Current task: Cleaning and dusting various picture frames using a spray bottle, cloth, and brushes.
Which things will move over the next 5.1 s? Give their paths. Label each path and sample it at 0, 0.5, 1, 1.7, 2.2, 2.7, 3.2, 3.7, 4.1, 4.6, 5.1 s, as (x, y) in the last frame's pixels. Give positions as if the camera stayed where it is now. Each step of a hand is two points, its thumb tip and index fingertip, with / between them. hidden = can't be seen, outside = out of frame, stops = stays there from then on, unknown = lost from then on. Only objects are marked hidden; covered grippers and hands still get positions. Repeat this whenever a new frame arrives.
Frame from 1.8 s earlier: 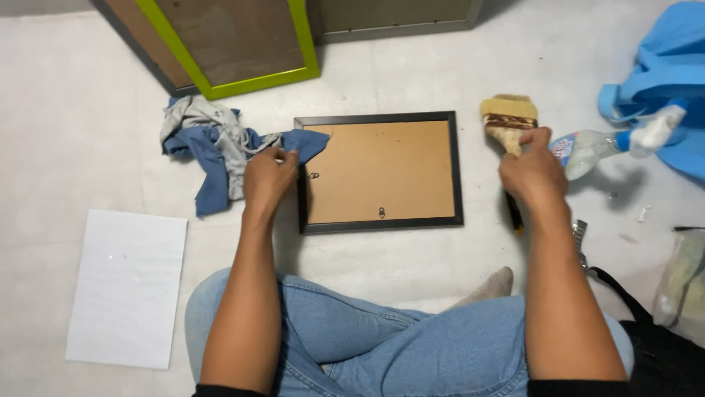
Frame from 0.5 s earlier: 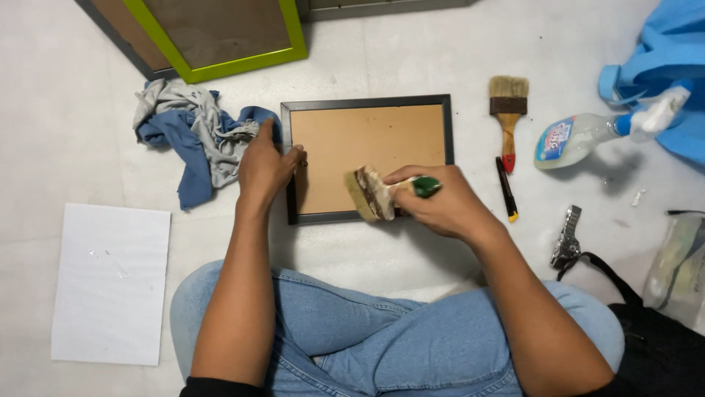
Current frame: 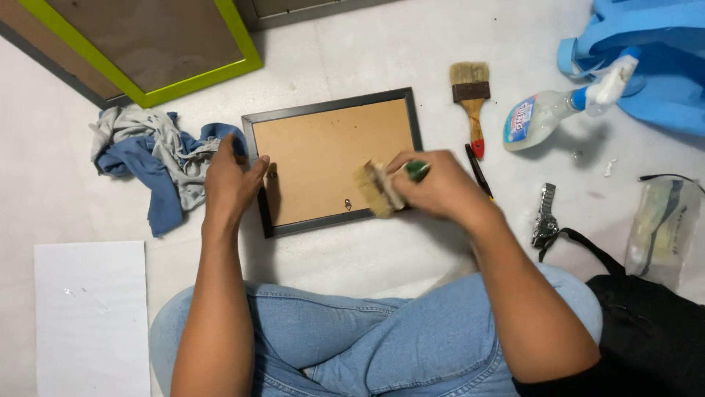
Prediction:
pink picture frame with black-edged back: (335, 161) (329, 163) (329, 163) (345, 164) (350, 156) (347, 162) (349, 161) (365, 165) stops
wide paintbrush with green tip: (388, 184) (372, 172) (355, 186) (336, 183) (316, 164) (347, 141) (314, 118) (300, 113) (398, 171) (265, 176) (209, 155)
left hand: (266, 160)/(234, 137) (319, 180)/(313, 142) (357, 199)/(341, 163) (349, 181)/(347, 159) (331, 164)/(313, 131) (363, 136)/(340, 105) (330, 119)/(322, 118) (323, 100)/(311, 116) (415, 169)/(398, 166) (288, 174)/(271, 178) (226, 151)/(204, 161)
right hand: (405, 182)/(396, 176) (385, 171)/(376, 165) (349, 192)/(349, 181) (415, 171)/(414, 163) (408, 178)/(402, 167) (402, 186)/(398, 170) (406, 187)/(399, 177) (438, 138)/(427, 119) (462, 125)/(450, 107) (446, 132)/(434, 116) (432, 145)/(423, 127)

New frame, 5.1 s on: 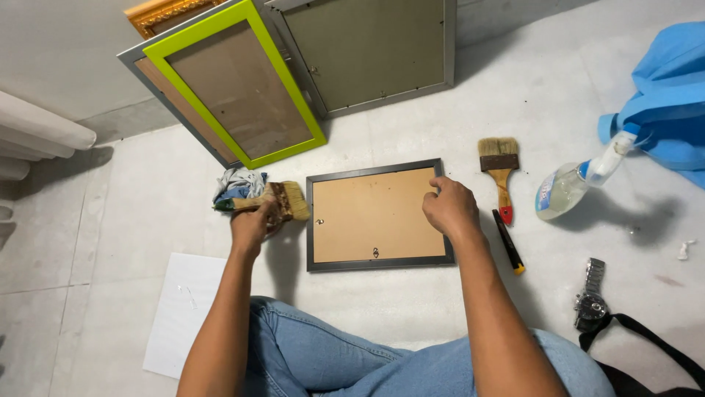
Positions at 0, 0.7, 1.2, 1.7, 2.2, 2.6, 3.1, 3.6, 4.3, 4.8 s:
pink picture frame with black-edged back: (378, 216) (371, 212) (364, 208) (352, 194) (348, 193) (341, 200) (316, 139) (323, 63) (336, 45) (341, 49)
wide paintbrush with green tip: (269, 203) (257, 205) (255, 208) (255, 208) (255, 208) (255, 208) (255, 208) (255, 208) (250, 214) (261, 213)
left hand: (276, 199)/(266, 207) (273, 206)/(268, 218) (309, 208)/(305, 216) (298, 202)/(299, 196) (267, 200)/(287, 176) (264, 211)/(291, 176) (253, 181)/(292, 173) (247, 177)/(290, 170) (280, 203)/(260, 186) (268, 216)/(250, 208)
right hand: (432, 200)/(432, 187) (439, 206)/(446, 195) (429, 210)/(441, 213) (400, 186)/(425, 180) (456, 161)/(430, 162) (409, 202)/(408, 167) (325, 116)/(317, 112) (329, 12)/(338, 6) outside (373, 60)/(371, 35)

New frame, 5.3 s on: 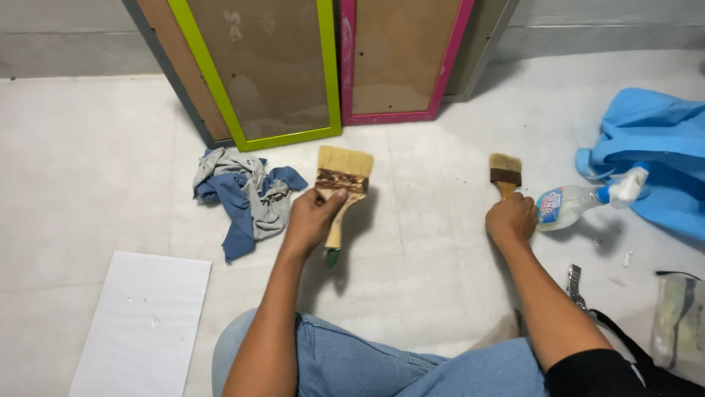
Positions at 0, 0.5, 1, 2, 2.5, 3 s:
wide paintbrush with green tip: (339, 193) (347, 195) (355, 195) stops
paintbrush with red tip: (506, 185) (392, 195) (400, 202) stops
black and yellow utility knife: (507, 258) (507, 258) (523, 270) (414, 203) (415, 216) (415, 216)
clear spray bottle: (575, 203) (575, 203) (575, 203) (575, 203) (570, 206) (500, 192)
left hand: (349, 195)/(338, 207) (349, 203)/(331, 202) (326, 184)/(309, 193) (312, 200)/(266, 177) (322, 194)/(273, 170) (315, 198)/(269, 174)
right hand: (502, 201)/(512, 202) (387, 216)/(393, 209) (479, 238)/(489, 228) (398, 220)/(407, 216) (545, 209)/(588, 219) (489, 198)/(504, 201)

